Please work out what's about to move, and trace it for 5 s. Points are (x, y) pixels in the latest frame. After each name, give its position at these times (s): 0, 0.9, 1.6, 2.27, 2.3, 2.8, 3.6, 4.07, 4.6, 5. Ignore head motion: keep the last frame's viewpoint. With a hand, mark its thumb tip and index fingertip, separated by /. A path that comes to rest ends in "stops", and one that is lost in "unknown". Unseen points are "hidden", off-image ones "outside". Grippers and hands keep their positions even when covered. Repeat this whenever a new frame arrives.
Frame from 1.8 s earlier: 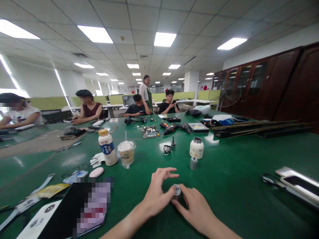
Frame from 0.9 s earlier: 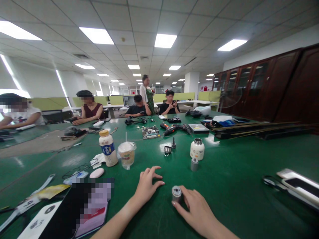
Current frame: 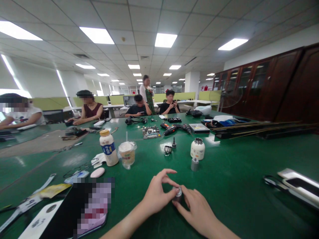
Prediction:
left hand: (178, 190)/(177, 173) (171, 182)/(168, 171) (178, 191)/(178, 176) (168, 177)/(166, 168) (167, 179)/(166, 169) (178, 188)/(176, 175) (179, 203)/(180, 191) (180, 203)/(181, 192) stops
right hand: (177, 201)/(178, 194) (176, 201)/(177, 194) (177, 201)/(177, 195) (176, 202)/(177, 194) (176, 202)/(177, 194) (176, 201)/(177, 196) (177, 187)/(173, 186) (186, 185)/(183, 182) (175, 187)/(174, 189) (176, 189)/(174, 183)

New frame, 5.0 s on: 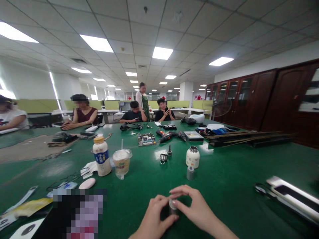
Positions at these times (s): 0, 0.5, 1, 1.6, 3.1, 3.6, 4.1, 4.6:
right hand: (173, 200)/(171, 193) (181, 193)/(180, 190) (173, 200)/(172, 197) (175, 196)/(175, 191) (178, 189)/(179, 187) (174, 194)/(175, 192) (172, 202)/(172, 197) (173, 202)/(169, 197)

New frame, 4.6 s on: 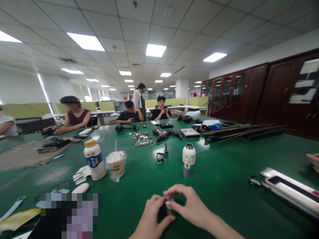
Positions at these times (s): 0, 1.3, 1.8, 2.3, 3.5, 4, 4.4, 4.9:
left hand: (172, 218)/(173, 201) (172, 198)/(173, 199) (173, 214)/(168, 183) (175, 220)/(175, 202) (174, 220)/(175, 201) (174, 220)/(175, 201) (174, 220)/(174, 200) (173, 221)/(174, 203)
right hand: (169, 202)/(164, 197) (176, 188)/(175, 188) (179, 187)/(177, 185) (173, 196)/(174, 189) (172, 201)/(170, 196) (173, 189)/(175, 185) (180, 192)/(178, 186) (170, 200)/(167, 195)

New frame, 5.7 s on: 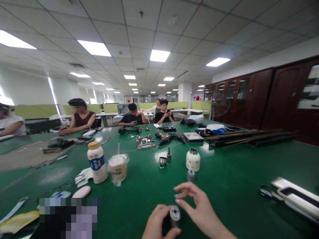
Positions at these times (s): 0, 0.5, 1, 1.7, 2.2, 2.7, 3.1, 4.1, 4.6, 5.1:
right hand: (179, 200)/(176, 190) (179, 200)/(179, 189) (176, 204)/(174, 193) (183, 196)/(183, 189) (176, 208)/(174, 198) (177, 210)/(173, 195) (173, 211)/(172, 196) (176, 203)/(175, 193) (182, 192)/(182, 183) (178, 200)/(178, 190)

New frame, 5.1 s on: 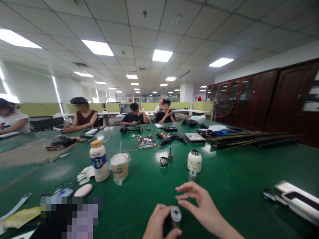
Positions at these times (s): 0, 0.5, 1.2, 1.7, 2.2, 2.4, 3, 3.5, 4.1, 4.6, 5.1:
right hand: (180, 201)/(179, 191) (179, 198)/(180, 190) (189, 193)/(188, 184) (177, 212)/(173, 201) (178, 208)/(175, 195) (186, 192)/(187, 182) (176, 212)/(173, 201) (178, 209)/(174, 196) (185, 196)/(185, 185) (178, 206)/(176, 195) (186, 192)/(185, 182)

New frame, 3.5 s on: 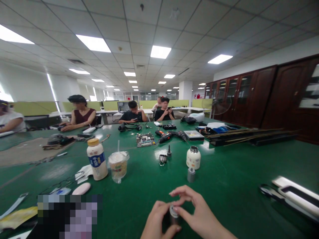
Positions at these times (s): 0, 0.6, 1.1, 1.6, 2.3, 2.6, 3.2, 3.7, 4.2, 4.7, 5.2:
left hand: (177, 229)/(178, 206) (178, 230)/(177, 207) (178, 230)/(178, 207) (178, 230)/(177, 207) (178, 229)/(178, 205) (173, 215)/(172, 194) (161, 199)/(163, 196) (173, 204)/(175, 201) (175, 208)/(180, 202) (173, 202)/(176, 202) (160, 197)/(161, 196)
right hand: (176, 205)/(173, 192) (183, 193)/(183, 182) (176, 202)/(175, 192) (184, 188)/(183, 179) (175, 209)/(172, 196) (184, 209)/(177, 191) (175, 223)/(173, 210) (173, 222)/(175, 212) (173, 220)/(174, 211) (173, 221)/(175, 213) (174, 223)/(174, 212)

